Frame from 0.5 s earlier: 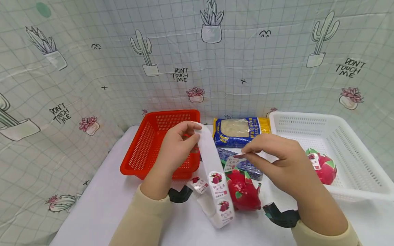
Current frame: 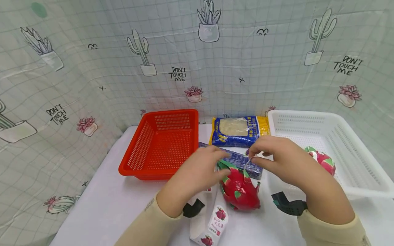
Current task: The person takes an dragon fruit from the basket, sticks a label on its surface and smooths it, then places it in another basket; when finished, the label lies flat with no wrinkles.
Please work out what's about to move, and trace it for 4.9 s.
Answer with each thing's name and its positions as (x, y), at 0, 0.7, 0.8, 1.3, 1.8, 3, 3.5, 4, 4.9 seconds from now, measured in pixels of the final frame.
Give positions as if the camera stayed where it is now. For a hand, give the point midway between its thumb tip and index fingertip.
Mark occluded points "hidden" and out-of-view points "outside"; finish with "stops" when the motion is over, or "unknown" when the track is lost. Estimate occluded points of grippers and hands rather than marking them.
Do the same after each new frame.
red dragon fruit with green tips: (239, 189) (240, 189) (237, 188) (233, 186) (232, 185) (232, 186) (231, 186) (231, 185) (222, 183)
white dragon fruit sticker: (247, 164) (257, 180) (249, 182) (240, 182) (240, 182) (239, 182) (238, 183) (238, 183) hidden
left hand: (228, 164) (240, 184) (237, 183) (233, 181) (232, 180) (232, 180) (232, 180) (228, 170) (214, 152)
right hand: (251, 161) (253, 171) (249, 173) (239, 177) (237, 178) (238, 180) (239, 183) (236, 178) (214, 191)

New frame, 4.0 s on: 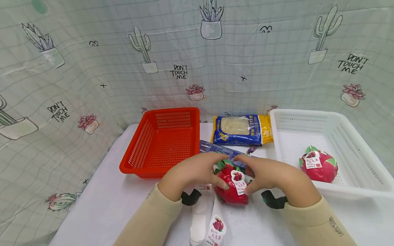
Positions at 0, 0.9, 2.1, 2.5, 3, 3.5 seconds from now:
red dragon fruit with green tips: (232, 184) (224, 183) (245, 158) (261, 145) (304, 143) (320, 134)
left hand: (229, 169) (215, 151) (216, 152) (233, 163) (282, 168) (297, 160)
right hand: (238, 177) (216, 190) (236, 164) (252, 152) (289, 146) (310, 130)

